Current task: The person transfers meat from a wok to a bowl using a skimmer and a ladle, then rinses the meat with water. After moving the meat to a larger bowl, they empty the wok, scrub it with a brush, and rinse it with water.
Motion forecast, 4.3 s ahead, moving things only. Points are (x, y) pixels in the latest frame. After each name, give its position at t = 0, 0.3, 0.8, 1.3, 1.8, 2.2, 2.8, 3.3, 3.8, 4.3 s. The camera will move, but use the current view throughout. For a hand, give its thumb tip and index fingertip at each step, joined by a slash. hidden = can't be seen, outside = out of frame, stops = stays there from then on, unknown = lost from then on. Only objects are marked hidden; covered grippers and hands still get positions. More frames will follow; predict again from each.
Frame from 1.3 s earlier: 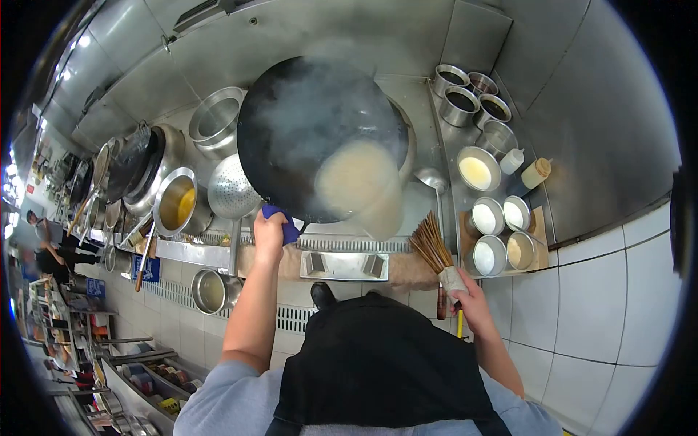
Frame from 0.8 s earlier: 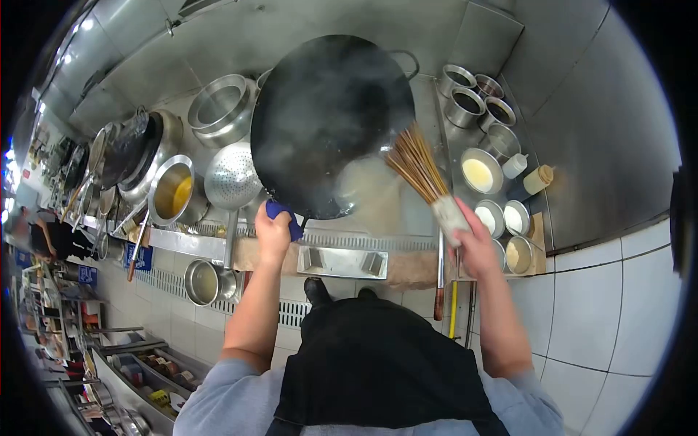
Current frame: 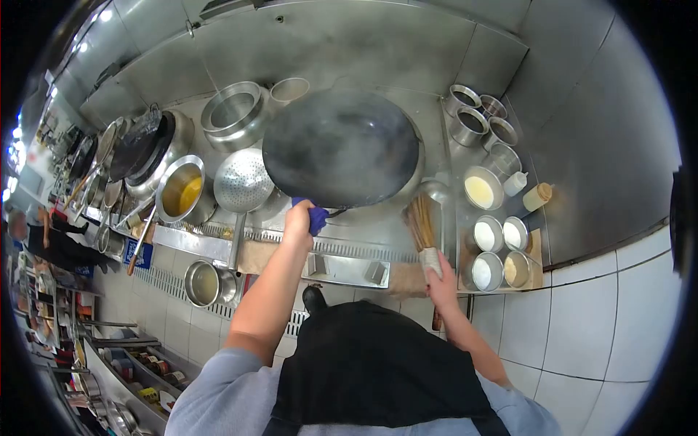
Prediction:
large black wok: (340, 148) (349, 141) (349, 135) stops
blue cloth: (313, 217) (335, 200) (316, 230) (277, 246) (268, 256) stops
long steel ladle with wooden grip: (442, 223) (442, 223) (444, 232) (290, 103) (220, 118) (204, 125) (212, 130) (217, 98) (208, 116) (239, 74)
perforated steel skimmer: (243, 194) (243, 194) (243, 194) (243, 194) (246, 191) (243, 188) (231, 163) (237, 170) (243, 190) (243, 188)
left hand: (313, 204)/(316, 204) (333, 188)/(335, 190) (317, 210)/(323, 217) (284, 251)/(270, 244) (240, 258)/(231, 257) (234, 234)/(237, 236) (223, 210)/(224, 206) (228, 221)/(229, 215) (232, 243)/(234, 240) (218, 276)/(222, 275)
right hand: (429, 266)/(438, 247) (423, 274)/(435, 253) (444, 296)/(451, 284) (327, 180)/(331, 157) (234, 127)/(234, 127) (220, 123)/(220, 127) (251, 152)/(253, 152) (243, 119)/(246, 121) (225, 114)/(224, 117) (266, 94)/(268, 96)

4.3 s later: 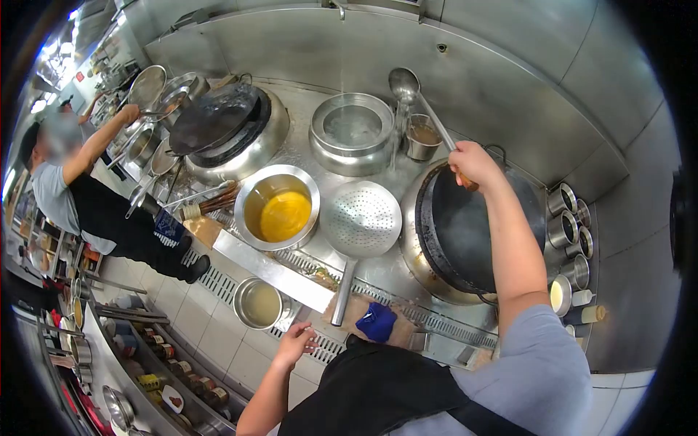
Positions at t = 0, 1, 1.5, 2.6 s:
long steel ladle with wooden grip: (431, 117) (402, 123) (537, 152) (582, 220)
left hand: (311, 329)/(310, 323) (294, 348)/(293, 343) (373, 343)/(370, 334) (501, 311)/(503, 300)
right hand: (451, 158)/(453, 162) (419, 125)/(423, 131) (552, 147)/(552, 148) (573, 299)/(576, 271)

